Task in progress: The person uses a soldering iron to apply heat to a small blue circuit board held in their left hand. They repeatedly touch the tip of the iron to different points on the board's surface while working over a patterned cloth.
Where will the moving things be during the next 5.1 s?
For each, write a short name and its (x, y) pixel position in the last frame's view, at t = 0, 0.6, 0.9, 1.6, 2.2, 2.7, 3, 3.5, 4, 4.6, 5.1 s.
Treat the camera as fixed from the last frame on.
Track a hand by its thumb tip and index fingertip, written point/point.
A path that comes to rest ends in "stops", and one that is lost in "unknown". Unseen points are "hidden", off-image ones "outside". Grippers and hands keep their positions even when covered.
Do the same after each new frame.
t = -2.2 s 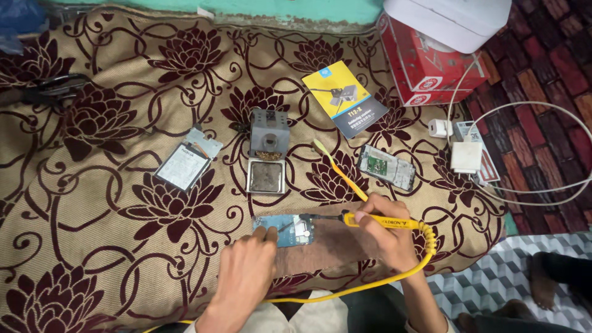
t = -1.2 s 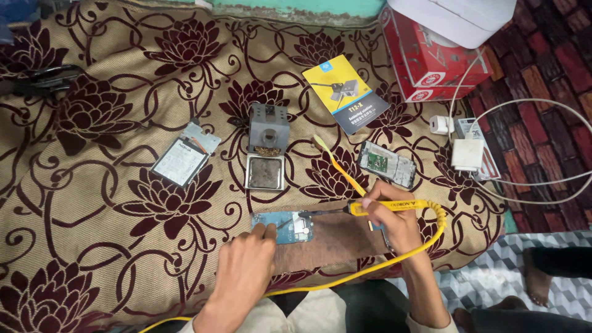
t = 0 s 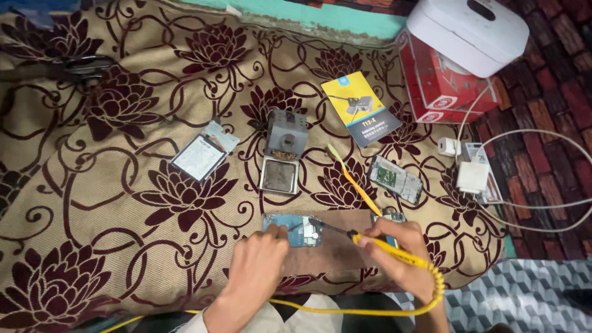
yellow soldering iron: (376, 245) (372, 247) (369, 250) (375, 242) (374, 244) (372, 249) (370, 249) (367, 254) (368, 252) (376, 244) (378, 240)
left hand: (271, 257)/(277, 232) (283, 251)/(285, 237) (280, 252)/(283, 237) (281, 248)/(282, 238) (277, 252)/(280, 241) (281, 250)/(282, 244) (275, 252)/(279, 238) (277, 249)/(280, 236) stops
right hand: (362, 242)/(369, 246) (361, 245)/(367, 241) (358, 250)/(365, 246) (365, 241)/(374, 238) (360, 243)/(371, 241) (358, 249)/(369, 248) (356, 250)/(367, 248) (355, 257)/(364, 253) (356, 250)/(369, 251) (364, 242)/(374, 242) (365, 238)/(378, 238)

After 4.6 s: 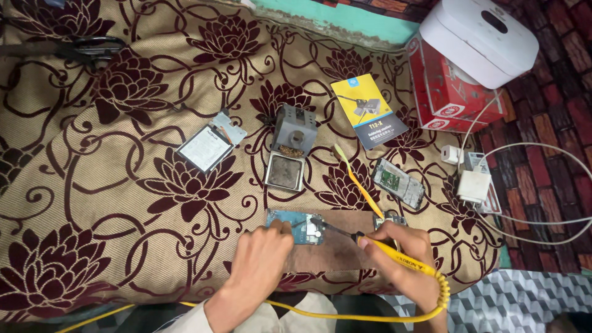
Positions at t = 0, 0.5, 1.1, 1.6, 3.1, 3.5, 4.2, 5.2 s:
yellow soldering iron: (376, 246) (378, 242) (383, 235) (381, 234) (378, 237) (377, 237) (371, 240) (365, 263)
thin metal tweezers: (297, 224) (297, 224) (294, 224) (294, 224) (286, 216) (286, 215) (286, 218) (286, 220)
left hand: (277, 246)/(281, 230) (274, 247)/(279, 229) (275, 247)/(280, 230) (272, 251)/(278, 227) (258, 230)/(273, 216) (259, 230)/(271, 217) (266, 229)/(272, 220) (269, 231)/(270, 226)
right hand: (364, 243)/(374, 243) (365, 239)/(378, 240) (372, 231)/(383, 235) (370, 230)/(383, 235) (359, 228)/(372, 238) (360, 230)/(372, 238) (353, 234)/(366, 237) (350, 256)/(358, 258)

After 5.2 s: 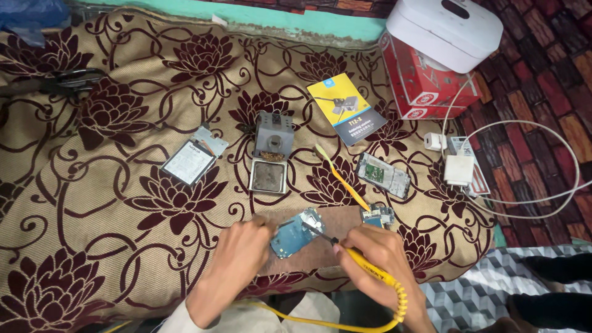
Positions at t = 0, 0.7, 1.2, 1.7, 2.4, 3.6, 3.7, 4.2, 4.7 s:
blue circuit board: (296, 233) (300, 233) (303, 236) stops
thin metal tweezers: (280, 225) (292, 216) (293, 216) (282, 224) (282, 228) (284, 226) (283, 226) stops
left hand: (265, 237)/(265, 232) (274, 237)/(279, 228) (274, 232)/(276, 233) (260, 246)/(269, 228) (257, 254)/(265, 238) (267, 251)/(273, 235) (266, 249)/(272, 239) (260, 248)/(263, 240) (258, 248)/(264, 230)
right hand: (341, 252)/(350, 253) (341, 251)/(353, 252) (344, 252)/(354, 253) (346, 247)/(359, 250) (346, 250)/(357, 253) (349, 263)/(357, 257) (348, 262)/(356, 260) (348, 260)/(356, 255) (346, 257)/(357, 260)

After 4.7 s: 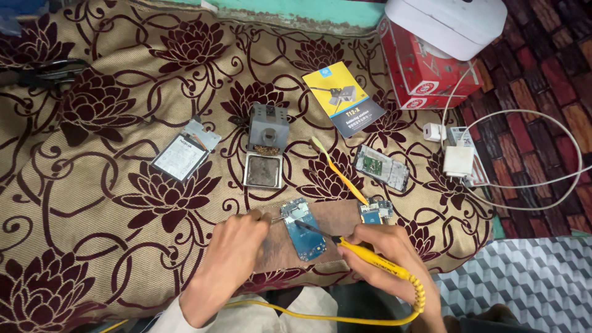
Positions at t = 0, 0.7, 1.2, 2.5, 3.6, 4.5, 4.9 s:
left hand: (254, 244)/(261, 225) (256, 245)/(264, 234) (261, 246)/(265, 242) (257, 244)/(262, 239) (259, 244)/(262, 242) (257, 248)/(261, 248) (261, 251)/(264, 248)
right hand: (343, 253)/(355, 255) (343, 248)/(358, 249) (343, 245)/(360, 250) (345, 244)/(361, 247) stops

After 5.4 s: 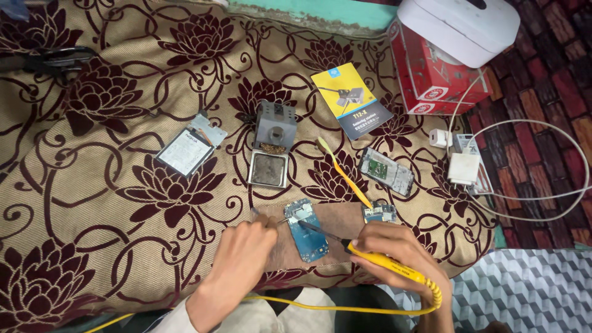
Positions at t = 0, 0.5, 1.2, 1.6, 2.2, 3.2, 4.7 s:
yellow soldering iron: (368, 255) (368, 252) (366, 252) (362, 264) (359, 265) (362, 258) (359, 265)
right hand: (355, 262)/(360, 252) (352, 255)/(368, 251) (351, 251)/(366, 251) (349, 266)/(358, 259) (347, 268)/(351, 259) (348, 264)/(355, 252) (341, 264)/(356, 263)

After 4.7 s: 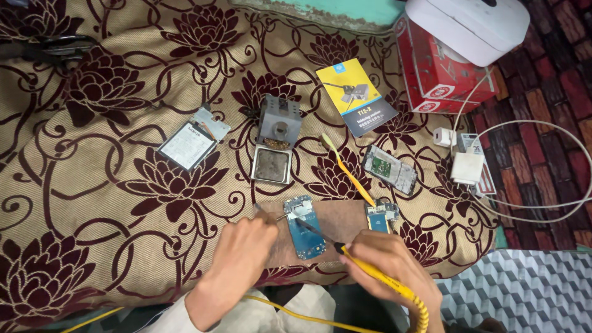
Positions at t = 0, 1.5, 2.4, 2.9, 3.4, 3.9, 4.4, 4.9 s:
yellow soldering iron: (361, 263) (371, 243) (376, 236) (378, 231) stops
left hand: (261, 245)/(265, 240) (264, 242)/(266, 238) (256, 242)/(262, 234) (256, 240)/(263, 225) (258, 245)/(262, 235) stops
right hand: (343, 262)/(357, 260) (356, 249)/(367, 243) (361, 241)/(372, 233) (362, 234)/(374, 228) (364, 233)/(372, 227) (365, 232)/(373, 225) (366, 221)/(376, 229) (360, 231)/(374, 230)

